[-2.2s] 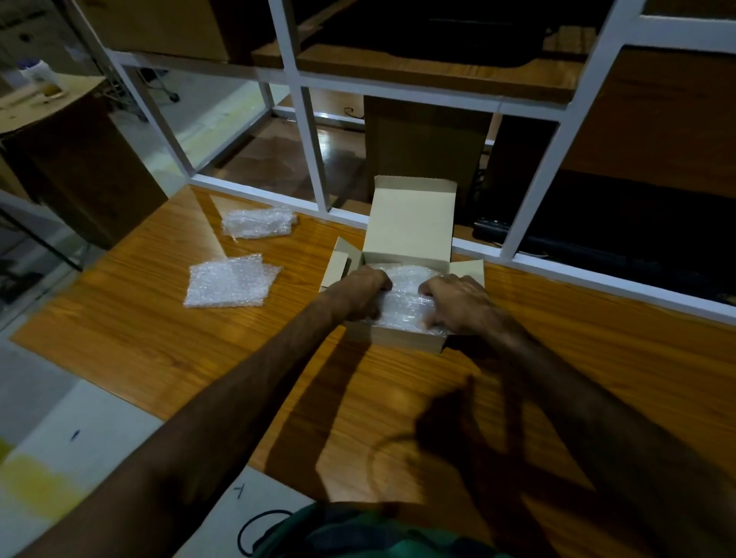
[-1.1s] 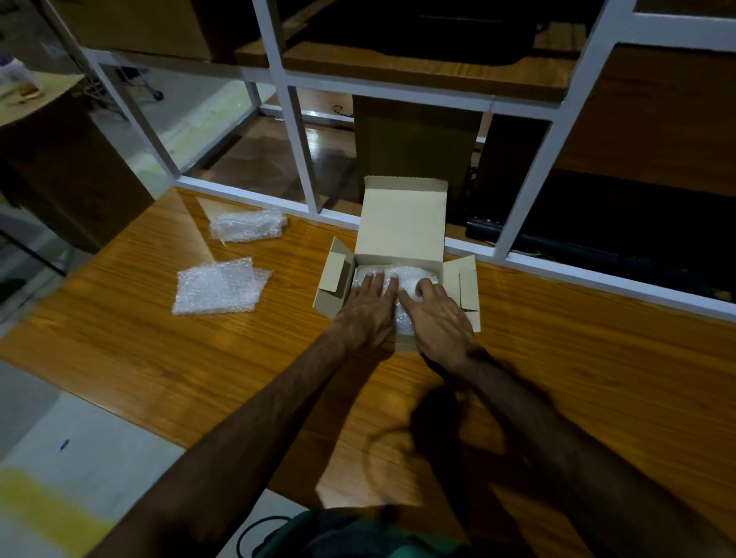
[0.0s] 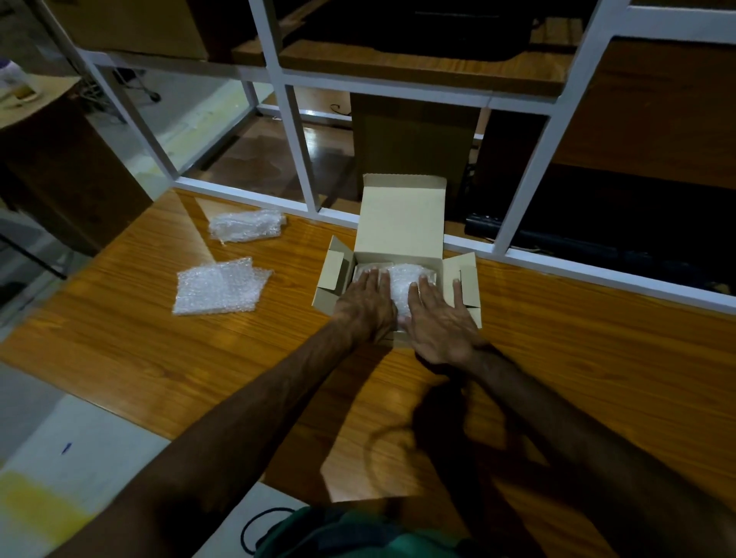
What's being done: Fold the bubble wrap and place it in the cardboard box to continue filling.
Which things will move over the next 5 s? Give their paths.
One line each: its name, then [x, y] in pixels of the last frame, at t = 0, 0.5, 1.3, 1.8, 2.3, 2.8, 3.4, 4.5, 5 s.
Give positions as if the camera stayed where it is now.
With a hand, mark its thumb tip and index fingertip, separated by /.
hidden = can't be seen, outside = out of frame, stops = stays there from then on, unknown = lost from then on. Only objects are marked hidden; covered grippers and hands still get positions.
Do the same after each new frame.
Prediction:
long bubble wrap sheet: [220, 288] [220, 288] [220, 288] [220, 288] [220, 288] [225, 283] [248, 331] [318, 392] [321, 395]
left hand: [398, 308]/[381, 270] [375, 317]/[386, 275] [373, 322]/[383, 289] [332, 356]/[342, 338] [222, 324]/[223, 301] [229, 290]/[225, 296] [224, 300]/[230, 298] [288, 367]/[301, 375] [284, 356]/[288, 364]
right hand: [400, 315]/[415, 280] [424, 311]/[416, 296] [427, 322]/[416, 295] [385, 346]/[382, 338] [314, 345]/[309, 334] [283, 326]/[281, 316] [265, 304]/[282, 286] [331, 358]/[328, 360] [337, 372]/[344, 363]

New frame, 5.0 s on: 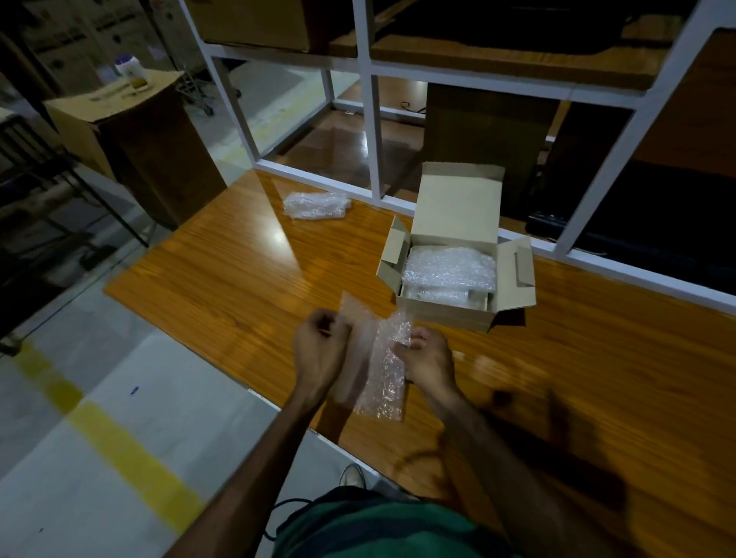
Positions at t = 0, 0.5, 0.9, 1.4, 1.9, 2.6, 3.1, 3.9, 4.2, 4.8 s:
long bubble wrap sheet: [373, 359] [392, 362] [375, 345] [382, 360] [379, 362] [390, 334] [373, 346] [383, 362] [362, 353] [358, 353]
left hand: [345, 317]/[347, 324] [388, 346]/[390, 356] [405, 361]/[406, 382] [368, 360]/[347, 332] [364, 353]/[356, 347] [382, 347]/[382, 354] [336, 316]/[331, 315] [334, 339]/[330, 342] [276, 317]/[275, 312] [228, 337]/[231, 330]
right hand: [389, 341]/[395, 335] [411, 360]/[405, 358] [406, 336]/[411, 348] [400, 361]/[415, 325] [395, 350]/[393, 317] [424, 305]/[413, 320] [408, 336]/[404, 343] [425, 352]/[425, 342] [451, 343]/[445, 342] [486, 348]/[468, 351]

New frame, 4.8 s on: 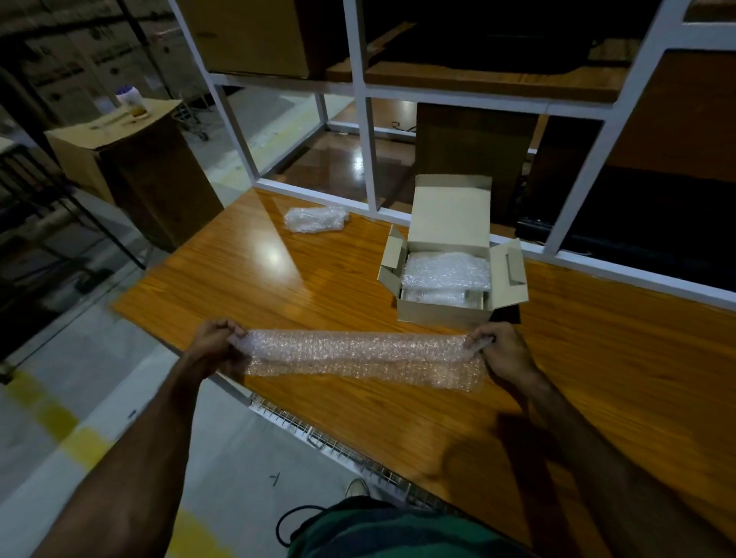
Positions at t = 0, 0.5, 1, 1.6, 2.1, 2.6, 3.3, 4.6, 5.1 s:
long bubble wrap sheet: [362, 356] [365, 355] [365, 361] [365, 365] [368, 340] [383, 347] [425, 367] [448, 296] [448, 287]
left hand: [235, 345]/[238, 339] [281, 329]/[265, 324] [269, 338]/[267, 311] [269, 327]/[266, 309] [285, 276]/[273, 279] [407, 386]/[411, 378] [389, 328]/[393, 291] [431, 305]/[423, 298] [426, 300]/[428, 296]
right hand: [485, 345]/[467, 349] [457, 345]/[461, 356] [424, 374]/[412, 367] [403, 370]/[407, 353] [404, 355]/[406, 340] [395, 329]/[388, 333] [420, 343]/[406, 315] [456, 290]/[461, 291] [483, 306]/[462, 298]

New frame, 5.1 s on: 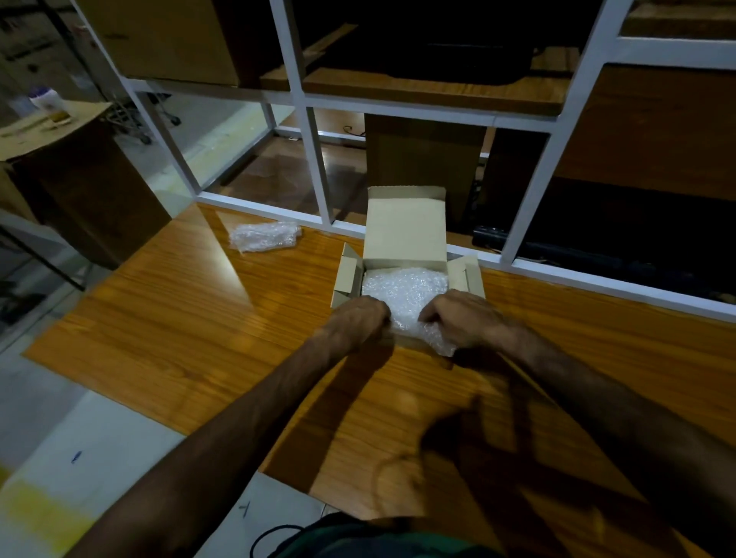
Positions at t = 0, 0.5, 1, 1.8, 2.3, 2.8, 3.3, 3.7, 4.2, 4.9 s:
left hand: [385, 324]/[387, 318] [375, 312]/[382, 309] [373, 320]/[379, 313] [377, 311]/[384, 301] [403, 325]/[420, 306] [415, 315]/[419, 312] [401, 319]/[411, 319] [397, 315]/[418, 286] [403, 323]/[405, 284] [380, 314]/[402, 283]
right hand: [442, 327]/[422, 319] [424, 322]/[435, 336] [439, 313]/[436, 318] [435, 318]/[428, 312] [437, 307]/[432, 308] [437, 309]/[434, 302] [438, 315]/[438, 308] [432, 309]/[433, 307] [427, 306]/[434, 295] [440, 313]/[431, 301]

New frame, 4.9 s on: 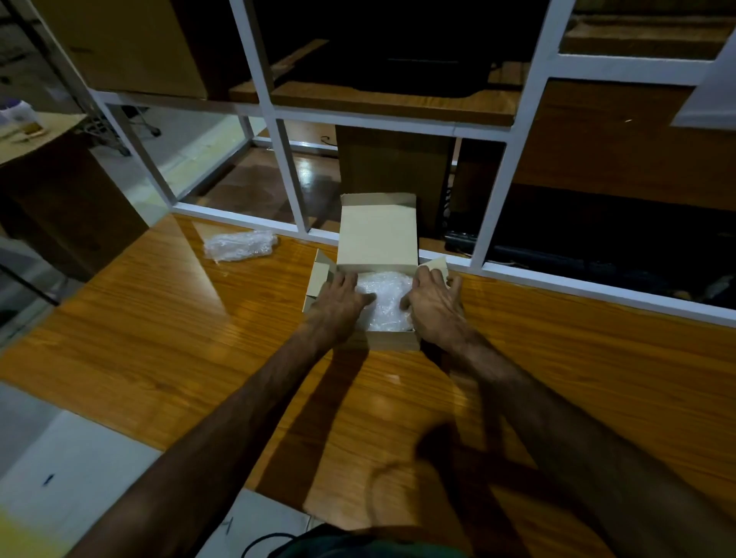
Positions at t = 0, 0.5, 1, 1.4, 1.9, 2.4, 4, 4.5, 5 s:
left hand: [352, 319]/[374, 288] [343, 314]/[342, 305] [338, 318]/[337, 313] [342, 318]/[339, 300] [344, 316]/[341, 307] [353, 321]/[341, 308] unknown
right hand: [411, 317]/[402, 305] [407, 306]/[401, 304] [419, 317]/[403, 314] [407, 315]/[404, 311] [409, 315]/[404, 315] [407, 328]/[409, 325] [382, 297]/[393, 277] unknown

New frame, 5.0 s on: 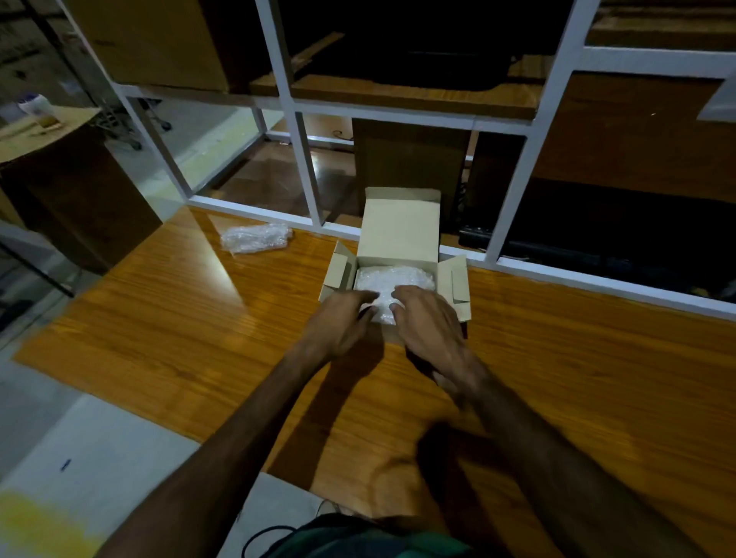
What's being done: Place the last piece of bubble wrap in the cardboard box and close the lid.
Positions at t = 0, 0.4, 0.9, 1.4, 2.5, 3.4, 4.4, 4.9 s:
small crumpled bubble wrap piece: [256, 238] [256, 238] [256, 238] [267, 242] [292, 365] [258, 373] [230, 364] [234, 369]
left hand: [376, 308]/[379, 292] [299, 349]/[305, 343] [254, 270]/[255, 255] [254, 252]/[253, 249] [257, 363]/[255, 373] [204, 348]/[204, 352] [182, 346]/[181, 357] [201, 352]/[190, 363]
right hand: [396, 303]/[396, 293] [357, 354]/[350, 348] [294, 339]/[296, 321] [290, 331]/[293, 314] [307, 349]/[308, 348] [298, 375]/[299, 372] [257, 358]/[260, 369] [271, 356]/[281, 352]

